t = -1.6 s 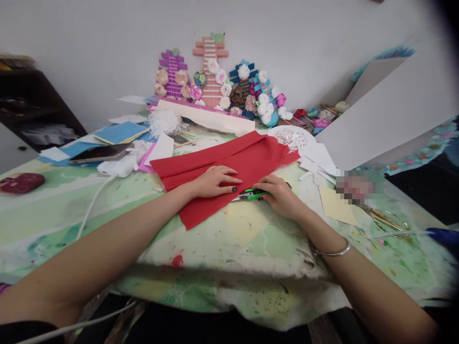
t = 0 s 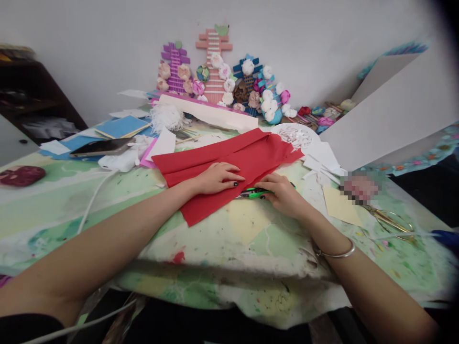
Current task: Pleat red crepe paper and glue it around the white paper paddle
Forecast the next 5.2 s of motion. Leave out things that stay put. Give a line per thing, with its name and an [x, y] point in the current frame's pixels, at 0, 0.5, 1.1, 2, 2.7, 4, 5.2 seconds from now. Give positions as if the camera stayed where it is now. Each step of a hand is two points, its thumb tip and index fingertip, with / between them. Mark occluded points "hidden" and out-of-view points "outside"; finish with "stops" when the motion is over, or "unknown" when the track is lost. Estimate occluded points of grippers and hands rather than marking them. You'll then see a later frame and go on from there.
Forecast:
green utility knife: [257, 193] [252, 195] [256, 196] [251, 197] [253, 198] [254, 199] [248, 203]
right hand: [266, 192]/[251, 188] [261, 195]/[246, 188] [266, 194]/[251, 190] [257, 196]/[245, 191] [264, 194]/[248, 191] [265, 196]/[249, 193] [260, 200]/[244, 198]

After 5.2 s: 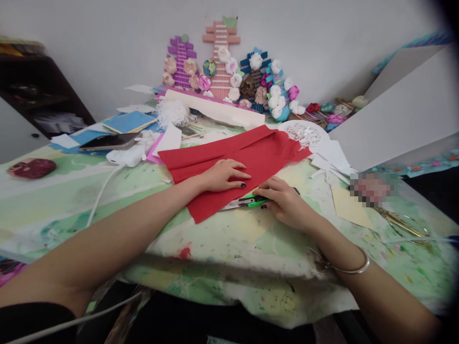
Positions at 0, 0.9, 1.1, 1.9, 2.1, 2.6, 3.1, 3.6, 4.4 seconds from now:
green utility knife: [255, 201] [249, 204] [254, 204] [244, 206] [245, 207] [247, 206] [243, 210] [245, 208] [247, 211]
right hand: [267, 199]/[251, 195] [260, 202]/[244, 199] [266, 200]/[250, 198] [256, 205]/[240, 201] [257, 206]/[241, 202] [260, 205]/[243, 202] [255, 209]/[240, 206] [257, 208]/[241, 203] [259, 209]/[244, 207]

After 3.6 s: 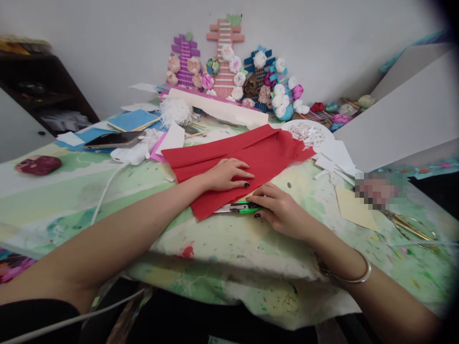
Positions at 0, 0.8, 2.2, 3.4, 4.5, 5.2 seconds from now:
green utility knife: [248, 208] [251, 211] [248, 215] [242, 222] [241, 224] [287, 220]
left hand: [247, 184]/[253, 178] [247, 184]/[253, 178] [248, 187]/[254, 180] [236, 195]/[243, 185] [236, 194]/[242, 183] [236, 196]/[243, 180]
right hand: [261, 208]/[245, 203] [263, 209]/[247, 206] [261, 215]/[245, 211] [256, 219]/[239, 216] [255, 222]/[239, 219] [296, 223]/[276, 213]

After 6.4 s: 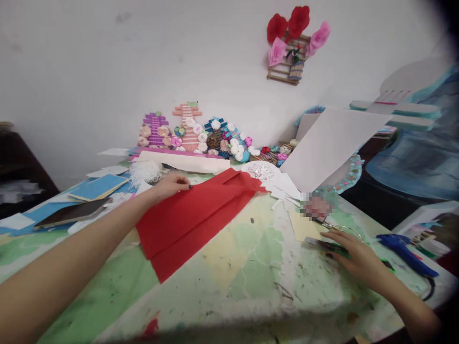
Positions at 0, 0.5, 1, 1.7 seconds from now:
green utility knife: [341, 250] [358, 256] stops
long red crepe paper strip: [188, 203] [125, 182] [106, 190] [106, 190]
left hand: [192, 187]/[188, 189] [134, 155]/[123, 160] [174, 187]/[175, 181] unknown
right hand: [329, 250]/[320, 237] [279, 226]/[271, 214] [246, 221]/[234, 219] [233, 207]/[232, 209]

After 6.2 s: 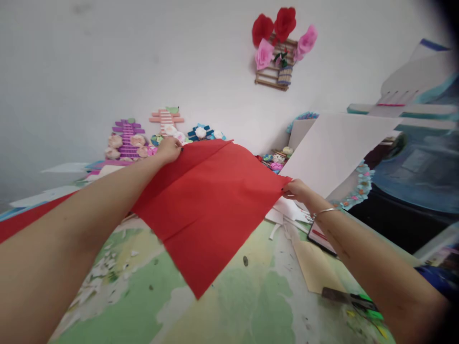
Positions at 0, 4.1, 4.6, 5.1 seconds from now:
large red crepe paper sheet: [209, 201] [265, 326] [252, 341] outside
left hand: [181, 149]/[182, 149] [249, 185]/[253, 181] [196, 219]/[194, 213] outside

